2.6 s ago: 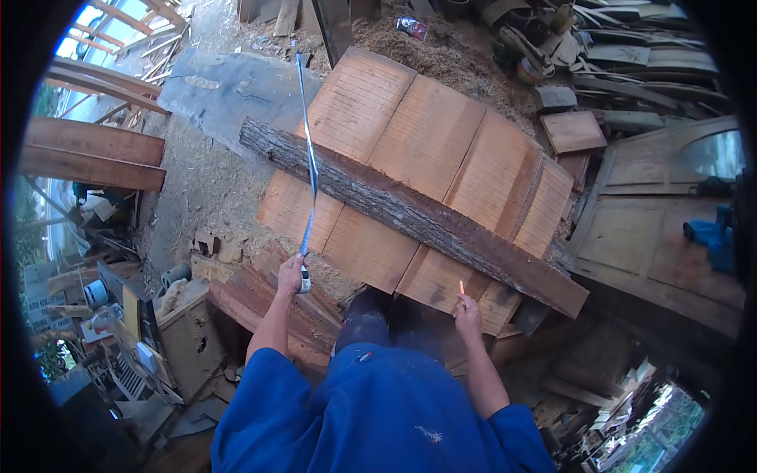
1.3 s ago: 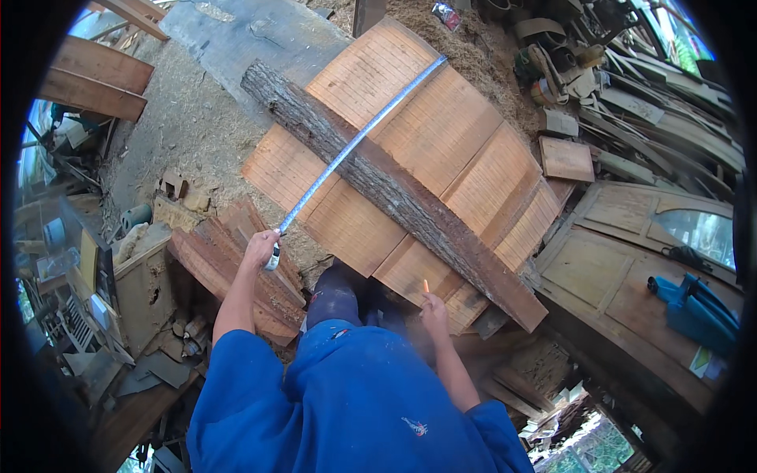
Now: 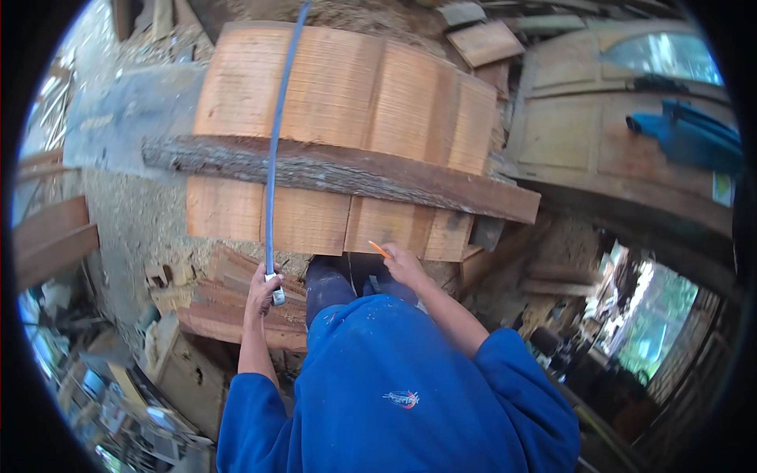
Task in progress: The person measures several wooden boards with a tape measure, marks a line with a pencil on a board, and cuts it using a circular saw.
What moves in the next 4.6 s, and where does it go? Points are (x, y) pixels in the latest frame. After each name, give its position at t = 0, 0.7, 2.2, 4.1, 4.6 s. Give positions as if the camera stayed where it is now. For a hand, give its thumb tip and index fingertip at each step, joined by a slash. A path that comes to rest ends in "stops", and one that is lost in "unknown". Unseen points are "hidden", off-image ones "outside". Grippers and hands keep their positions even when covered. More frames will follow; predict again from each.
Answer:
tape measure: (277, 292) hidden (326, 115) stops
bark-edged plank: (343, 171) (343, 171) (389, 172) (388, 186) (377, 187)
left hand: (282, 275)/(279, 268) (311, 118)/(317, 99) (425, 218)/(460, 193) (438, 221)/(465, 193) (455, 187)/(445, 186)
right hand: (390, 258)/(383, 245) (635, 411)/(653, 399) (596, 381)/(601, 369) (394, 252)/(396, 250) (407, 259)/(410, 252)

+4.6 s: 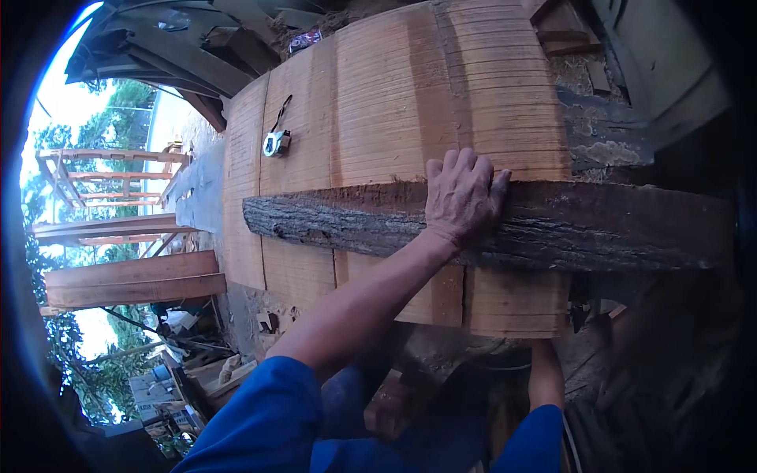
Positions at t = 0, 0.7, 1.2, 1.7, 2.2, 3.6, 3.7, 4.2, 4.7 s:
bark-edged plank: (485, 225) (542, 226) (530, 230) (522, 234) (522, 234) (495, 230) (493, 229) (486, 228) (470, 222)
red circular saw: hidden (558, 459) (587, 362) (574, 336) (574, 330) (592, 279) (592, 273) (598, 242) (595, 222)
left hand: (503, 175)/(485, 179) (451, 171)/(443, 172) (449, 177)/(442, 180) (450, 178)/(442, 180) (452, 179)/(444, 182) (458, 191)/(445, 192) stops
right hand: (524, 323)/(532, 312) outside (543, 419)/(569, 399) (532, 402)/(556, 383) (530, 397)/(553, 378) (546, 357)/(566, 338) (547, 353)/(567, 333) (554, 332)/(574, 313) (559, 311)/(575, 289)

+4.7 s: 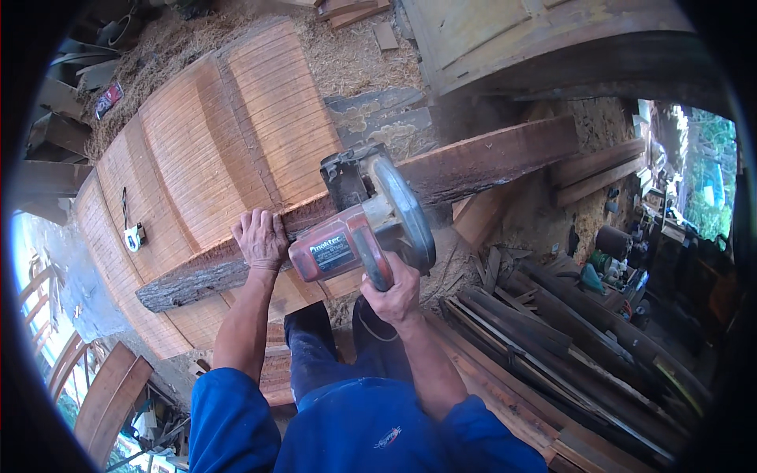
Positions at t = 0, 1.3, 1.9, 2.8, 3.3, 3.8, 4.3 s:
bark-edged plank: (296, 225) (285, 231) (283, 221) (287, 230) (272, 292) (459, 461) (464, 446)
red circular saw: (364, 225) (469, 319) (438, 256) (436, 248) stops
left hand: (278, 215)/(270, 220) (272, 206)/(266, 207) (249, 211)/(244, 214) (302, 254)/(274, 205) (296, 287)/(272, 255) (411, 444)/(392, 416) (415, 416)/(426, 396)
right hand: (369, 273)/(374, 258) (455, 317)/(459, 292) (408, 262)/(412, 257) (397, 257)/(407, 242) (380, 294)/(383, 256) outside/(498, 471) (454, 456)/(469, 448)

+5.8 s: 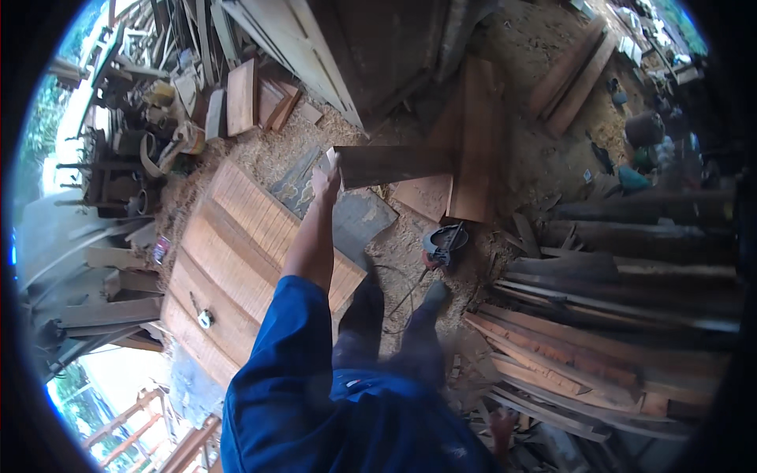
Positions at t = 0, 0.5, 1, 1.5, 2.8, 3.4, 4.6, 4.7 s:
dark brown plank offcut: (390, 166) (431, 167) (411, 257) (319, 211) (296, 204) (290, 186) stops
left hand: (337, 155)/(323, 167) (419, 194)/(398, 194) (393, 376)/(378, 363) (303, 271)/(293, 265) (296, 217)/(272, 218) (323, 346)/(317, 347) (311, 415)/(313, 414) (303, 422)/(306, 421)
right hand: (490, 414)/(494, 411) (459, 266)/(449, 272) (424, 260)/(439, 268) (317, 232)/(337, 215) (333, 243)/(341, 222) (396, 264)/(407, 240) (322, 338)/(325, 325) (297, 337)/(297, 324)

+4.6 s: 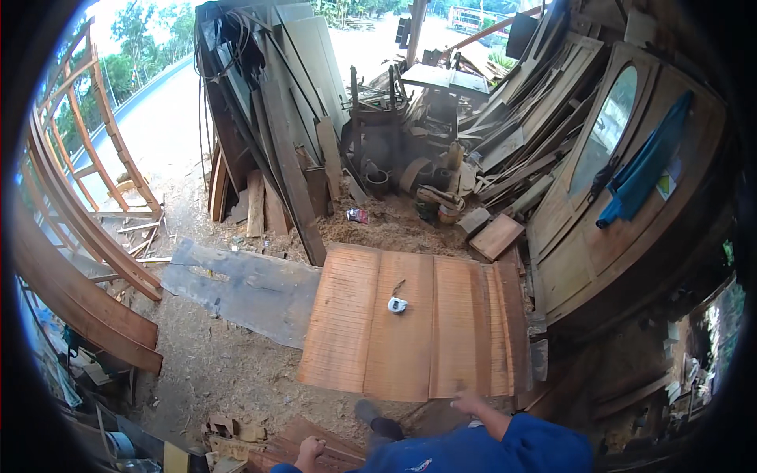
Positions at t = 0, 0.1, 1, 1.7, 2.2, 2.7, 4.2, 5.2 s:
long grey wooden board: (290, 160) (290, 160) (290, 160) (290, 160) (299, 198) (315, 193) (328, 204) (254, 154)
left hand: (326, 441)/(319, 441) (309, 438)/(304, 438) (294, 364)/(291, 366) (270, 285)/(257, 277) (272, 286)/(258, 278) (272, 285)/(259, 278) (270, 290)/(259, 280) (272, 283)/(258, 274)
right hand: (450, 404)/(453, 399) (430, 388)/(433, 382) (440, 395)/(440, 395) (303, 249)/(314, 240) (276, 194)/(292, 185) (302, 189)/(310, 186) (317, 200)/(320, 199) (268, 181)/(272, 169)

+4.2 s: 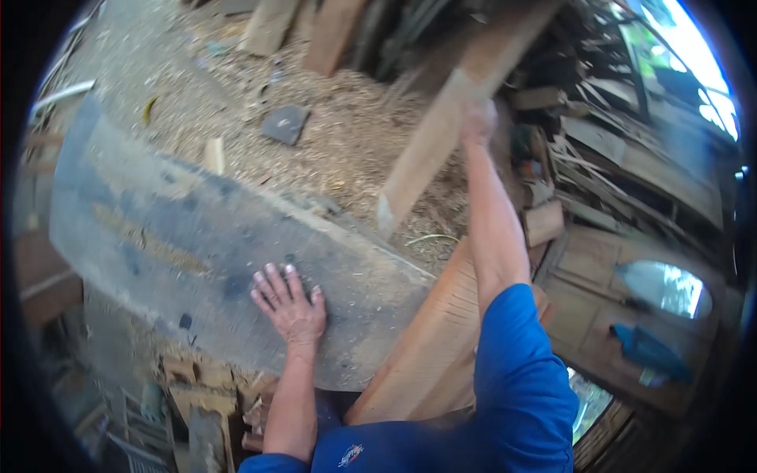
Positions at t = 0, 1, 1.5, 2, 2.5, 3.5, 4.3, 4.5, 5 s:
long grey wooden board: (461, 101) hidden hidden (469, 358) (497, 345) (511, 346) stops
left hand: (311, 291)/(285, 267) (313, 271)/(281, 246) unknown
right hand: (462, 93)/(462, 92) (633, 302)/(671, 287) (654, 353)/(675, 361) (466, 409)/(479, 403) (462, 395)/(475, 390) (187, 278)/(197, 271) (101, 155)/(111, 155) (80, 153)/(92, 148) (116, 104)/(137, 104)

